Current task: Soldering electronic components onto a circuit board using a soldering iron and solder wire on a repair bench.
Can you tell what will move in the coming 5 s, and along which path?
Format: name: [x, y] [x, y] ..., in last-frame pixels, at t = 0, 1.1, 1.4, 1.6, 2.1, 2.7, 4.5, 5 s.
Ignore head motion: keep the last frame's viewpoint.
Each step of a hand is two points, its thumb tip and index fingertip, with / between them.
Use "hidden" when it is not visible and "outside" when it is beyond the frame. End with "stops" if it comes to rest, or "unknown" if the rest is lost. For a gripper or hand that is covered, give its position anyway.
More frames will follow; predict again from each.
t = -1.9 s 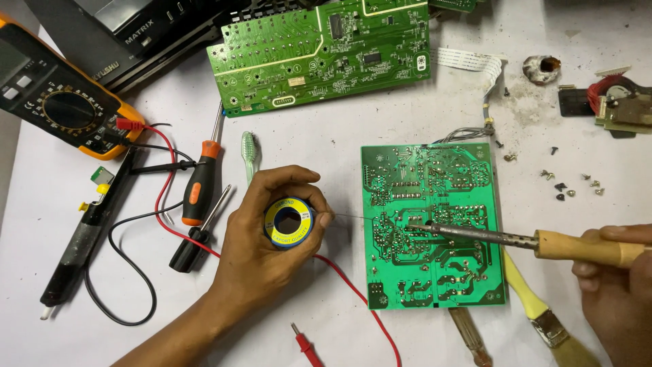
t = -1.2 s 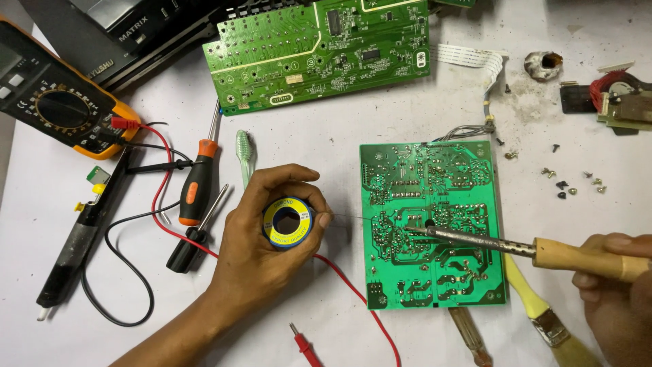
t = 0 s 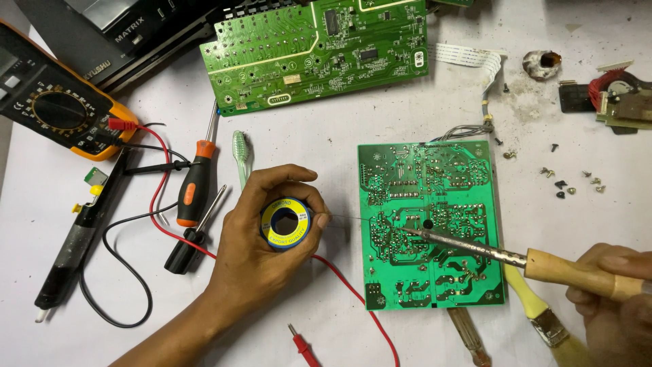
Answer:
wooden-handled soldering iron: [530, 263] [528, 267] [528, 267] [528, 267] [530, 266] [532, 264] [638, 219] outside
blue and yellow solder wire spool: [285, 222] [285, 222] [285, 222] [285, 222] [283, 220] [284, 221] [269, 217] [271, 218]
left hand: [326, 219]/[309, 179] [325, 221]/[309, 178] [326, 220]/[309, 178] [325, 219]/[308, 178] [324, 218]/[308, 177] [325, 220]/[308, 178] [312, 210]/[289, 171] [312, 210]/[292, 169]
right hand: [650, 307]/[606, 265] [646, 311]/[607, 272] [648, 314]/[606, 273] [647, 318]/[607, 274] [649, 297]/[610, 272] [644, 303]/[609, 271] outside unknown

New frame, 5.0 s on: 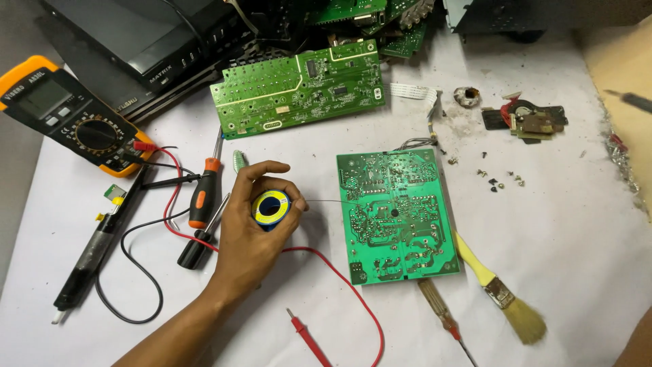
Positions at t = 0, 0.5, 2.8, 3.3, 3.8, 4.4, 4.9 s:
wooden-handled soldering iron: [587, 190] [612, 162] hidden [547, 193] [507, 191] [461, 191] [471, 186]
light green toothbrush: [240, 164] [240, 164] [240, 164] [245, 194] [286, 192] [324, 202] [301, 176]
left hand: [302, 204]/[285, 172] [299, 205]/[283, 176] [255, 200]/[272, 174] [247, 203]/[233, 194] [279, 211]/[283, 185] [276, 258]/[322, 186] [260, 226]/[296, 165]

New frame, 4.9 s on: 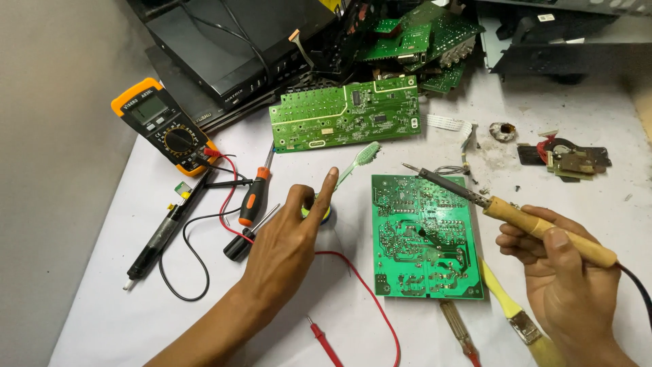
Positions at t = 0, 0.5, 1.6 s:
wooden-handled soldering iron: [493, 207] [495, 208] [507, 211]
light green toothbrush: [337, 182] [363, 211] [351, 195]
left hand: [295, 226]/[333, 173] [330, 232]/[367, 199] [322, 216]/[357, 182]
right hand: [551, 231]/[530, 213] [553, 212]/[521, 216] [561, 209]/[541, 219]

